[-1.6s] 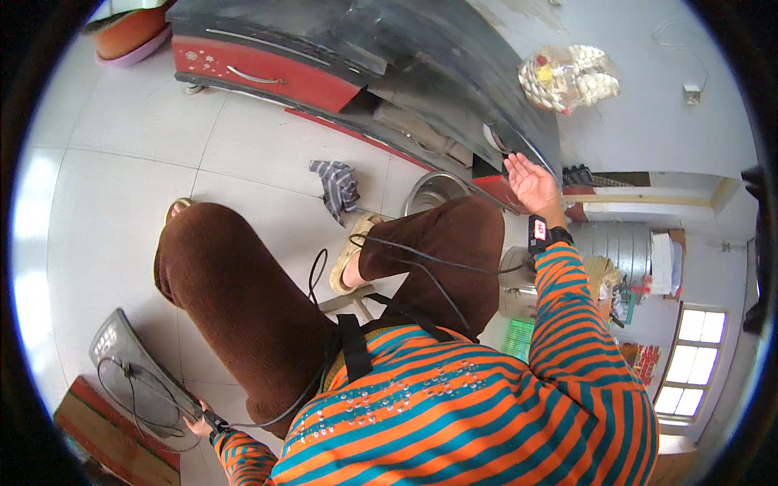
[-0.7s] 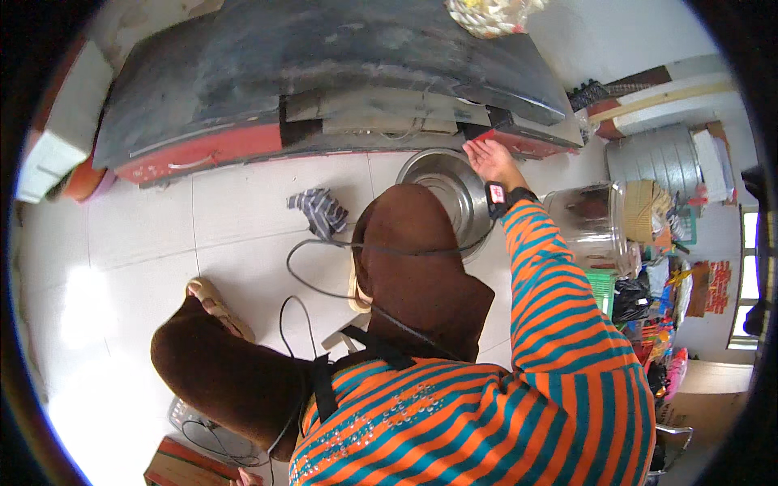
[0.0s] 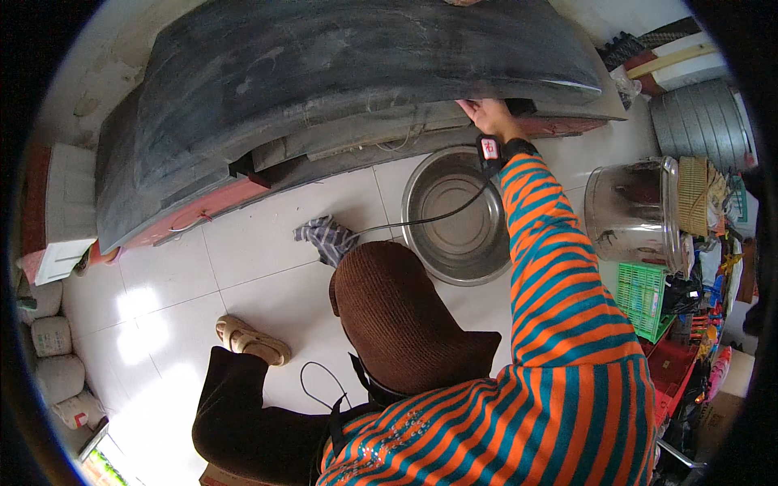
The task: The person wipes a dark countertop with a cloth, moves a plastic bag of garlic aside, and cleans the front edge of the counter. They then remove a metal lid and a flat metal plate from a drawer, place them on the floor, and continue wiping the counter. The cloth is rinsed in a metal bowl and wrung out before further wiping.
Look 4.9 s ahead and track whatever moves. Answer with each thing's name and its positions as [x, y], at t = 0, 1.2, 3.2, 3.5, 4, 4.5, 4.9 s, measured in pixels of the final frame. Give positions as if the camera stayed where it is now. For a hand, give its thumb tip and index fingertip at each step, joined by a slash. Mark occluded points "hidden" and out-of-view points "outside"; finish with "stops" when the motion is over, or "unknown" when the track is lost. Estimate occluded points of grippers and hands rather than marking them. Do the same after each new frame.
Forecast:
small round metal lid: hidden [527, 291] [515, 339] [513, 342] [517, 381] hidden hidden
left hand: [257, 434]/[256, 429] [142, 381]/[140, 361] [401, 412]/[407, 369] [362, 405]/[370, 341] [303, 400]/[296, 345] [212, 381]/[188, 331] [163, 421]/[149, 398]
right hand: [480, 89]/[469, 87] [501, 294]/[501, 298] [493, 336]/[495, 333] [498, 342]/[501, 337] [497, 378]/[498, 377] [499, 284]/[491, 280] [397, 144]/[392, 145]

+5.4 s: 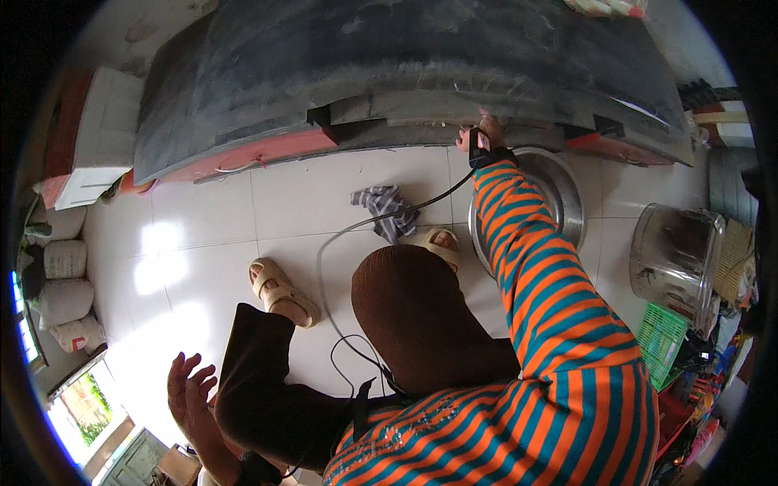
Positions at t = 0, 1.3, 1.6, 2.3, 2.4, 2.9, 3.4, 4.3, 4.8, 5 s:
flat gray metal DVD player with cords: [456, 120] [455, 116] [460, 124] [467, 135] [463, 141] [460, 176] [449, 190] [422, 201] [385, 258] [353, 295]
left hand: [189, 375]/[180, 352] [277, 280]/[284, 258] [270, 295]/[277, 273] [316, 230]/[320, 214] [348, 200]/[351, 188] [408, 208]/[409, 197] [392, 225]/[402, 218] [391, 237]/[391, 220] [355, 283]/[351, 260] [329, 308]/[324, 283]
right hand: [479, 108]/[470, 111] [482, 104]/[479, 103] [482, 118]/[478, 117] [483, 147]/[479, 144] [486, 159]/[481, 158] [498, 205]/[486, 204] [499, 207]/[480, 215] [481, 150]/[514, 159] [467, 203]/[480, 209] [443, 225]/[447, 227]

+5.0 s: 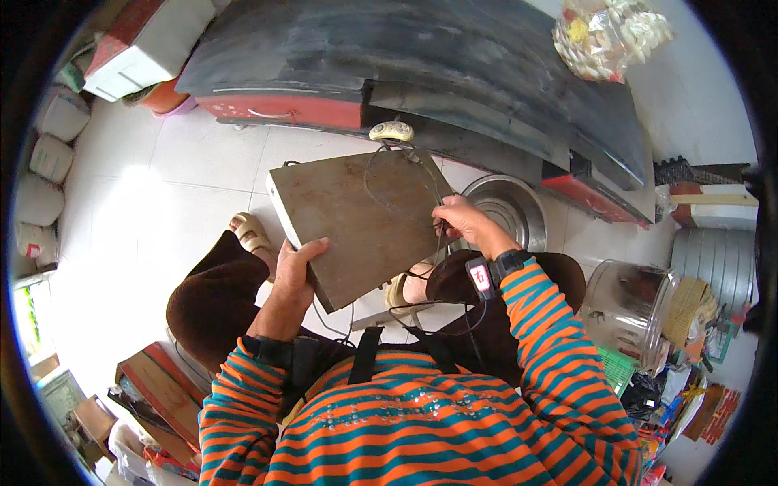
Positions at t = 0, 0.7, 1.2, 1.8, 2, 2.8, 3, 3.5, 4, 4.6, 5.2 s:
flat gray metal DVD player with cords: [362, 221] [230, 270] [166, 281] [125, 433] [159, 481] outside outside [274, 484] [274, 465] [268, 433] [264, 429]
left hand: [326, 241]/[324, 224] [242, 274]/[238, 254] [166, 343]/[164, 319] outside/[140, 467] outside outside/[296, 485] [298, 484]/[302, 479] [310, 469]/[311, 463] [334, 439]/[331, 430] [328, 416]/[329, 400] [321, 427]/[335, 422]
right hand: [432, 211]/[434, 215] [319, 213]/[314, 211] [130, 264]/[120, 254] [115, 467]/[104, 469] outside [329, 10]/outside [362, 36]/[349, 25] [346, 84]/[323, 67] [347, 136]/[320, 128] [478, 23]/[464, 9] [491, 93]/[481, 75]

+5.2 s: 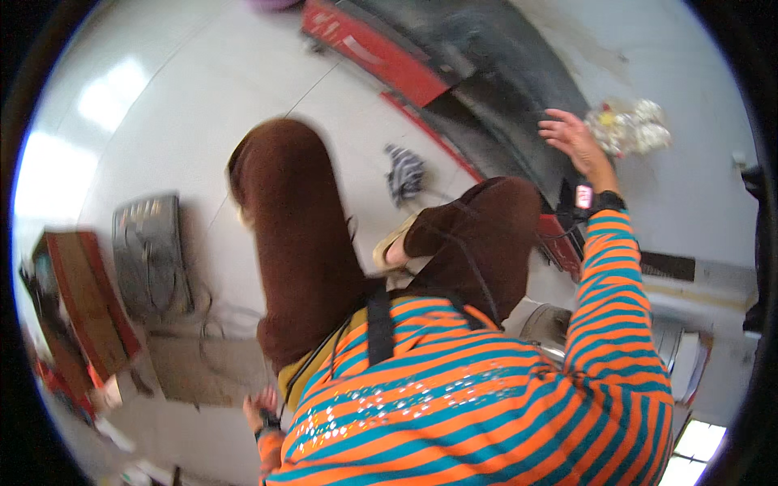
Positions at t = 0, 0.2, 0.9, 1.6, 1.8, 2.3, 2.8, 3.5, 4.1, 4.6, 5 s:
gray striped cloth: [405, 173] [405, 173] [413, 165] [508, 157] [555, 189] [516, 146] [497, 127] [464, 120] [429, 114] [540, 179] [513, 162]
left hand: [245, 395]/[260, 392] [203, 399]/[211, 396] outside [474, 39]/[494, 31] [475, 49]/[494, 42] [470, 53]/[497, 45] [470, 56]/[502, 47] [477, 61]/[507, 51] [469, 57]/[497, 44] [418, 16]/[441, 5] [439, 38]/[460, 26]
right hand: [555, 124]/[548, 112] [556, 151]/[547, 137] [416, 184]/[416, 161] [485, 172]/[498, 166] [538, 191]/[552, 191] [510, 143]/[514, 143] [484, 130]/[480, 128] [515, 154]/[516, 154] [427, 120]/[416, 105] [522, 171]/[524, 173] [541, 167]/[548, 167]

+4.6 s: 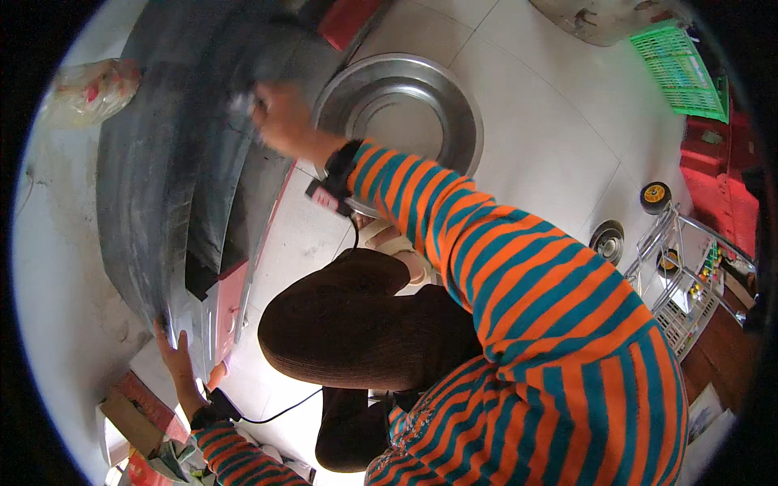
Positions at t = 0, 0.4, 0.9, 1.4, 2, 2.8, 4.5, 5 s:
gray striped cloth: [244, 106] [244, 168] [251, 235] [260, 285] [332, 49] [275, 138] [272, 231] [265, 234]
left hand: [180, 333]/[155, 318] [186, 332]/[160, 317] [189, 335]/[158, 317] [192, 323]/[157, 312] [193, 325]/[159, 316] [187, 335]/[158, 320] [267, 421]/[239, 413] [278, 426]/[251, 413]
right hand: [256, 108]/[258, 98] [234, 71]/[228, 55] [192, 226]/[186, 216] [262, 269]/[256, 277] [337, 61]/[333, 44] [278, 156]/[276, 146] [277, 226]/[267, 220] [280, 232]/[266, 230]

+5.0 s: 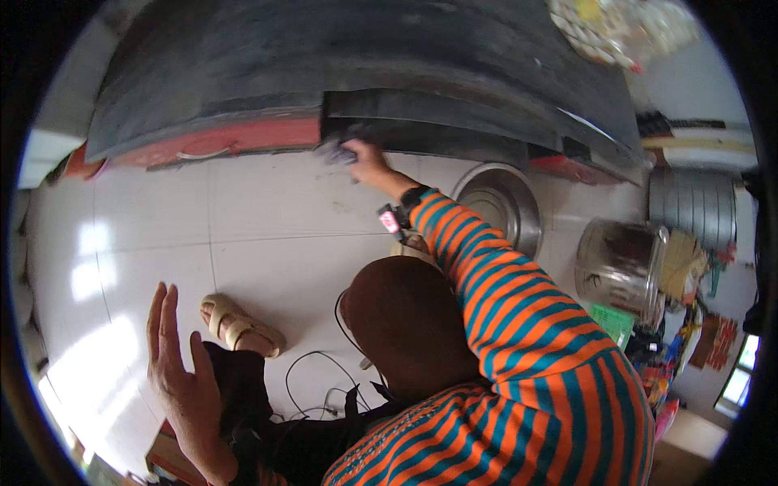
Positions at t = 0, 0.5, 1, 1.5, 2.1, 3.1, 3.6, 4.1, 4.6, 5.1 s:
gray striped cloth: [339, 148] [495, 138] [416, 147] [442, 134] [555, 224] [653, 190] [657, 209] [659, 221] [589, 157] [602, 163]
left hand: [184, 342]/[170, 286] [189, 319]/[189, 267] [217, 279]/[226, 225] [219, 272]/[227, 225] [221, 232]/[237, 174] [555, 175]/[573, 146] [531, 175]/[540, 143] [550, 138]/[574, 118] [587, 95]/[597, 87] [592, 101]/[598, 92]
right hand: [353, 165]/[344, 148] [501, 148]/[504, 137] [423, 162]/[422, 155] [442, 149]/[443, 139] [554, 233]/[555, 218] [673, 207]/[664, 177] [719, 153]/[711, 141] [665, 219]/[663, 214] [581, 176]/[581, 168] [601, 186]/[601, 179]

